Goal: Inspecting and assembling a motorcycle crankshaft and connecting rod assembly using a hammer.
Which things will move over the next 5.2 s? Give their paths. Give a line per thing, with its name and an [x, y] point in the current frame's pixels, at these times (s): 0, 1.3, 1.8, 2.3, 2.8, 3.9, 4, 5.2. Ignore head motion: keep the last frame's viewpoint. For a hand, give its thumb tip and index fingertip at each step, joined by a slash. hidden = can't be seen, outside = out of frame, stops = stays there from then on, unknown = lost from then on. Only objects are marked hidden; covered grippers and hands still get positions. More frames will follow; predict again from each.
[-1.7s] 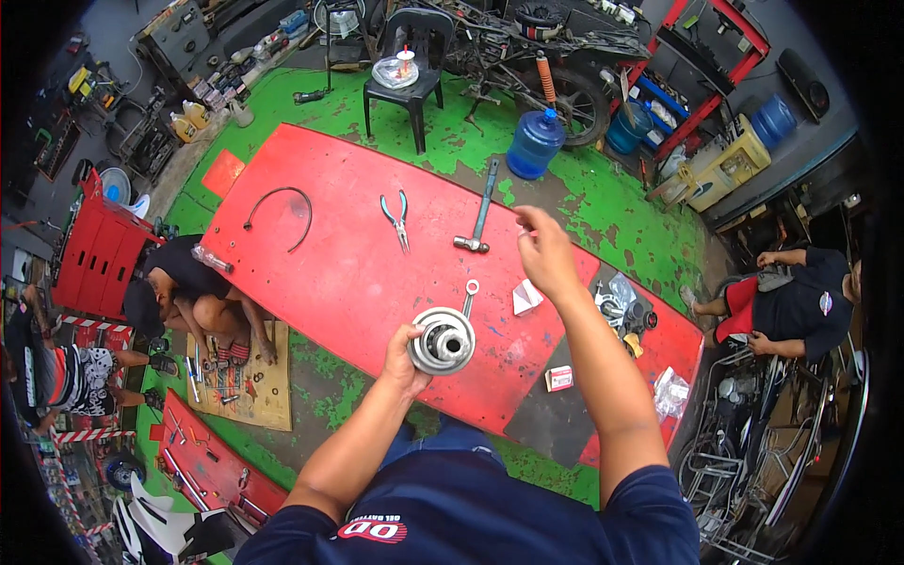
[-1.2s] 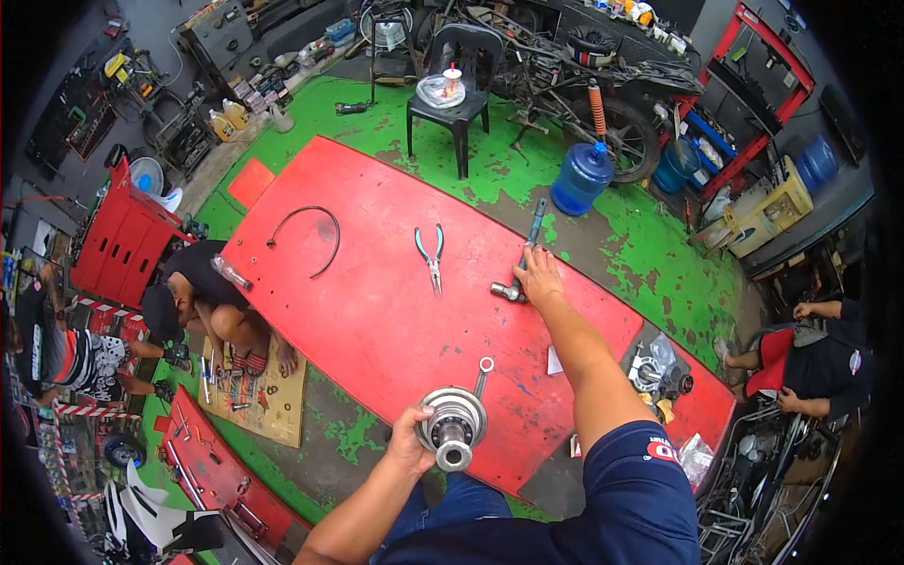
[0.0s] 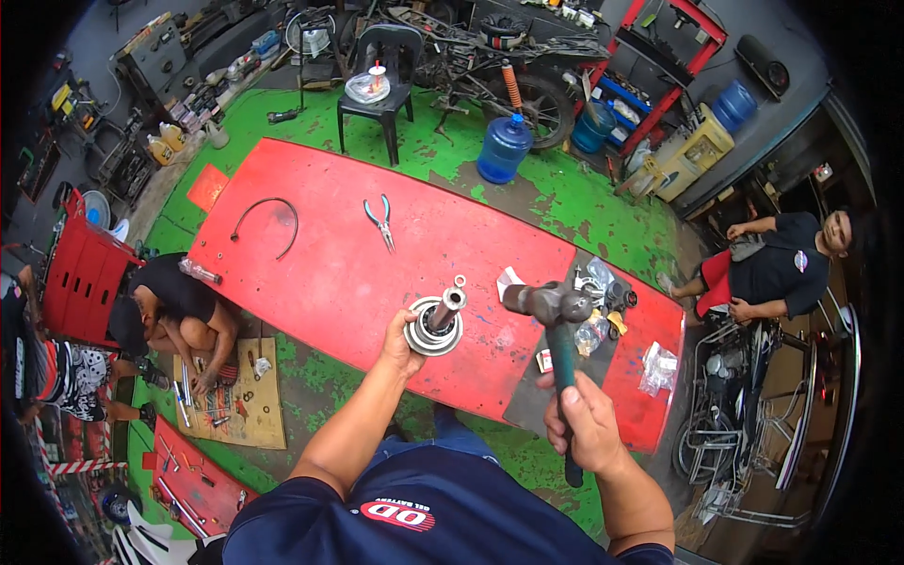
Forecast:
steel crankshaft and connecting rod assembly: [432, 326] [446, 338] [450, 336] [450, 337] [449, 332] [450, 348] stops
hollow steel driver sleeve: [448, 307] [470, 330] [476, 333] [475, 333] [480, 315] [473, 353] [471, 354] [467, 364]
ball-peen hammer with teal handle: [561, 357] [470, 282] [475, 285] [479, 284] [544, 388] [469, 313] [466, 311] [468, 327]
left hand: [413, 312]/[436, 303] [431, 321]/[459, 314] [436, 320]/[462, 313] [437, 319]/[464, 312] [433, 316]/[458, 309] [438, 331]/[463, 328] stops
right hand: [569, 385]/[544, 377] [458, 344]/[486, 314] [467, 349]/[491, 327] [465, 349]/[495, 317] [562, 404]/[547, 432] [469, 358]/[494, 348] [468, 358]/[494, 348] [473, 379]/[487, 357]

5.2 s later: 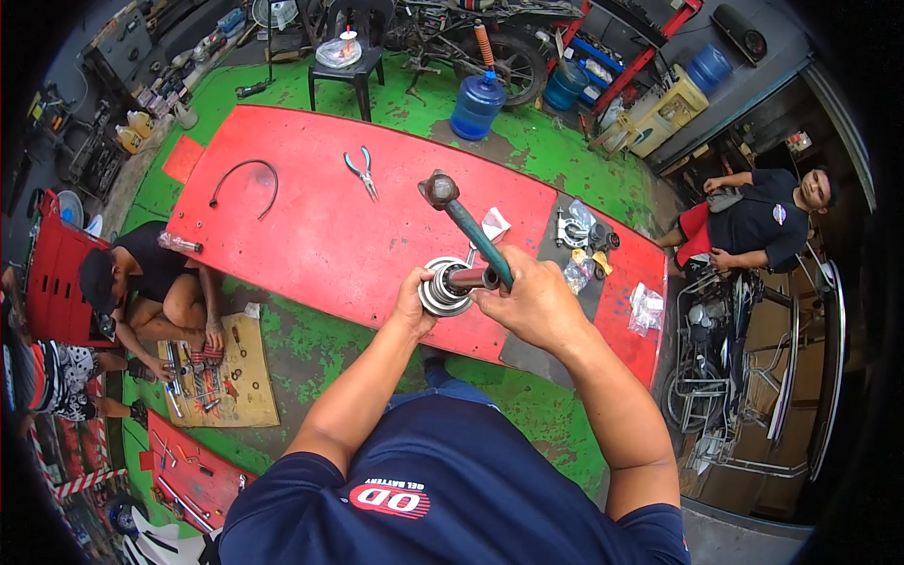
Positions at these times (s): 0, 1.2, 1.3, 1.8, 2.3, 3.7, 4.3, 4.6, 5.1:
steel crankshaft and connecting rod assembly: [445, 287] [441, 282] [441, 280] [444, 282] [446, 283] [440, 275] [442, 259] [433, 261] [402, 256]
hollow steel driver sleeve: [475, 278] [463, 267] [471, 268] [472, 269] [466, 261] [460, 252] [444, 297] [424, 364] [424, 364]
ball-peen hammer with teal handle: [475, 234] [468, 220] [511, 235] [483, 234] [449, 212] [557, 267] [543, 312] [574, 320] [534, 317]
left hand: [431, 269]/[457, 265] [424, 264]/[450, 259] [423, 264]/[448, 258] [429, 265]/[456, 259] [430, 263]/[454, 259] [423, 256]/[446, 250] [422, 245]/[444, 240] [414, 248]/[434, 243] [380, 242]/[403, 235]
right hand: [482, 292]/[493, 270] [468, 270]/[494, 261] [498, 282]/[513, 281] [480, 280]/[493, 261] [459, 261]/[495, 257] [567, 298]/[556, 331] [595, 334]/[583, 362] [580, 337]/[559, 359] [532, 331]/[541, 339]

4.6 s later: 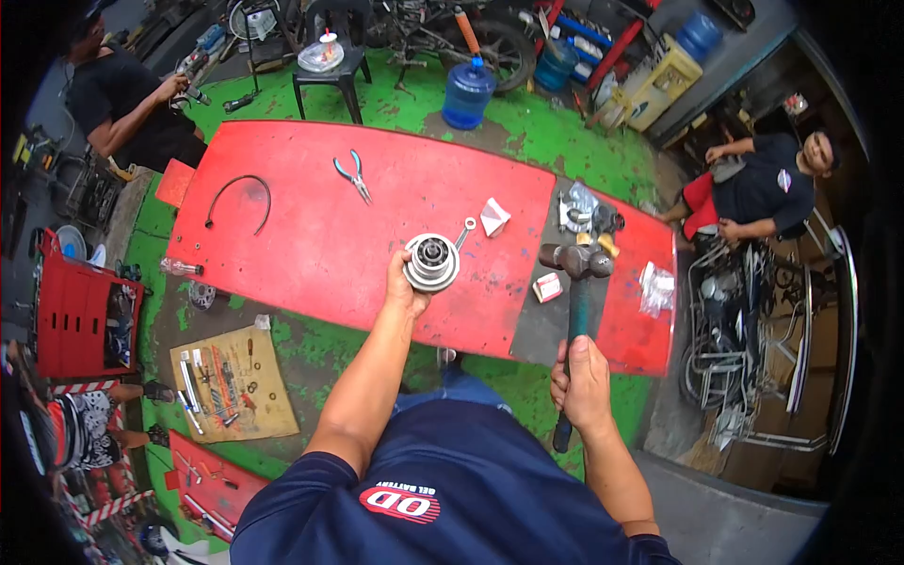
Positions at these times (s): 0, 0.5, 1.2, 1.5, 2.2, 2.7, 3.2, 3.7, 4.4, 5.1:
steel crankshaft and connecting rod assembly: [431, 263] [398, 261] [331, 401] [349, 447] [374, 471] [377, 480] [386, 454] [452, 381] [483, 324] [457, 323]
hollow steel driver sleeve: [449, 355] [449, 355] [449, 355] [449, 355] [404, 400] [370, 433] [402, 523] [479, 409] [529, 315] [476, 312]
ball-peen hammer with teal handle: [578, 318] [540, 310] [508, 324] [508, 324] [508, 324] [508, 324] [508, 324] [508, 324] [508, 324] [507, 307]
left hand: [410, 251]/[430, 244] [374, 249]/[397, 240] [302, 400]/[321, 385] [324, 448]/[342, 426] [357, 477]/[361, 470] [358, 485]/[367, 471] [360, 454]/[379, 433] [424, 373]/[446, 350] [457, 310]/[483, 286] [432, 312]/[453, 295]
right hand: [584, 334]/[564, 359] [540, 324]/[549, 332] [463, 376]/[461, 364] [461, 414]/[459, 404] [454, 401]/[465, 389] [412, 434]/[407, 423] [426, 516]/[408, 509] [492, 439]/[469, 423] [544, 354]/[530, 275] [503, 331]/[521, 315]

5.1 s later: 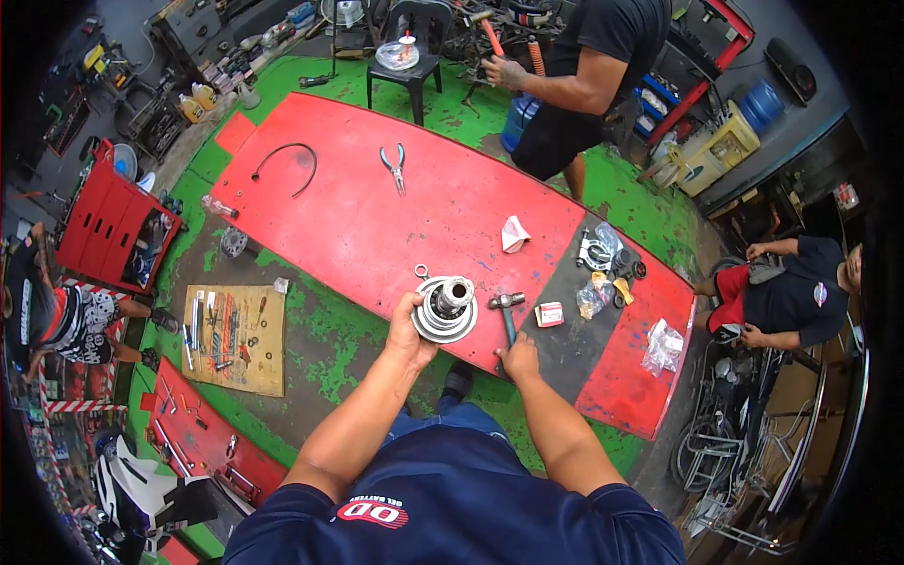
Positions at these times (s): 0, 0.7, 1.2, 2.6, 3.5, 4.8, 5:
steel crankshaft and connecting rod assembly: [444, 312] [435, 293] [439, 279] [453, 161] [449, 262] [459, 305] [458, 305]
hollow steel driver sleeve: [453, 295] [454, 277] [472, 257] [555, 398] [567, 326] [491, 281] [490, 277]
ball-peen hammer with teal handle: [510, 326] [547, 324] [837, 390] [575, 371] [627, 411] hidden hidden
left hand: [422, 294]/[447, 285] [416, 276]/[438, 269] [423, 263]/[446, 257] [419, 136]/[486, 153] [440, 235]/[468, 234] [445, 279]/[478, 272] [444, 280]/[477, 271]
right hand: [499, 347]/[521, 338] [547, 342]/[535, 368] [823, 386]/[790, 406] [574, 381]/[583, 390] [588, 349]/[609, 322] [476, 312]/[509, 219] [474, 312]/[514, 215]

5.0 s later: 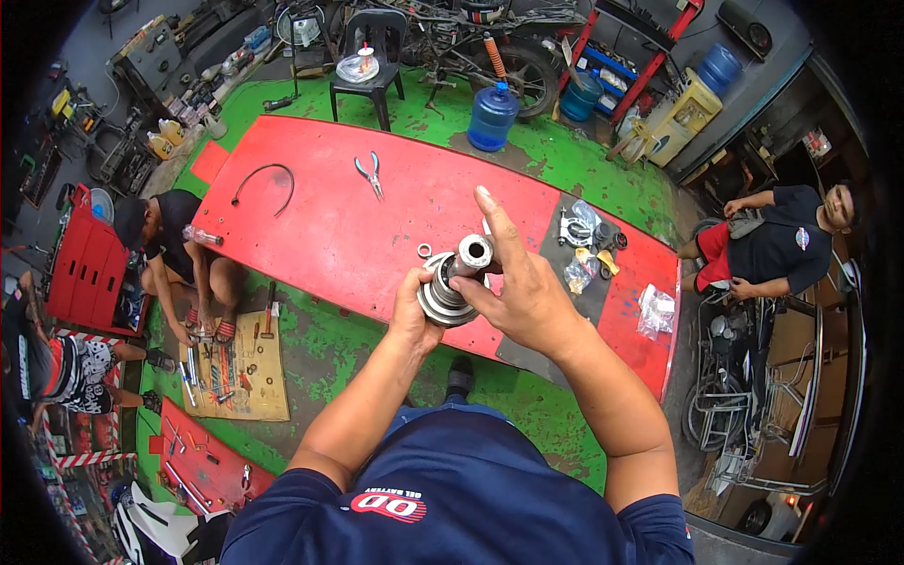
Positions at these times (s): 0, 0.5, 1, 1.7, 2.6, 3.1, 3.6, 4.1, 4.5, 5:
steel crankshaft and connecting rod assembly: [446, 291] [448, 290] [438, 292] [422, 293] [444, 260] [439, 275] [455, 249] [483, 207] [491, 166] [495, 167]
hollow steel driver sleeve: [472, 257] [460, 259] [442, 267] [436, 268] [469, 236] [462, 242] [487, 205] [519, 129] [523, 40] [506, 12]
ball-peen hammer with teal handle: hidden hidden [578, 351] [571, 339] [533, 272] [589, 315] [543, 348] [558, 360] stops
left hand: [429, 269]/[460, 257] [423, 268]/[456, 259] [408, 272]/[434, 265] [403, 281]/[424, 267] [417, 253]/[436, 246] [419, 260]/[438, 254] [426, 231]/[453, 225] [456, 179]/[490, 177] [466, 136]/[512, 147] [468, 142]/[526, 168]
right hand: [462, 289]/[485, 191] [481, 300]/[531, 185] [568, 350]/[585, 343] [575, 344]/[581, 355] [636, 273]/[640, 307] [593, 330]/[580, 358] [540, 354]/[559, 347] [513, 111]/[487, 60] [533, 43]/outside [503, 68]/[504, 12]

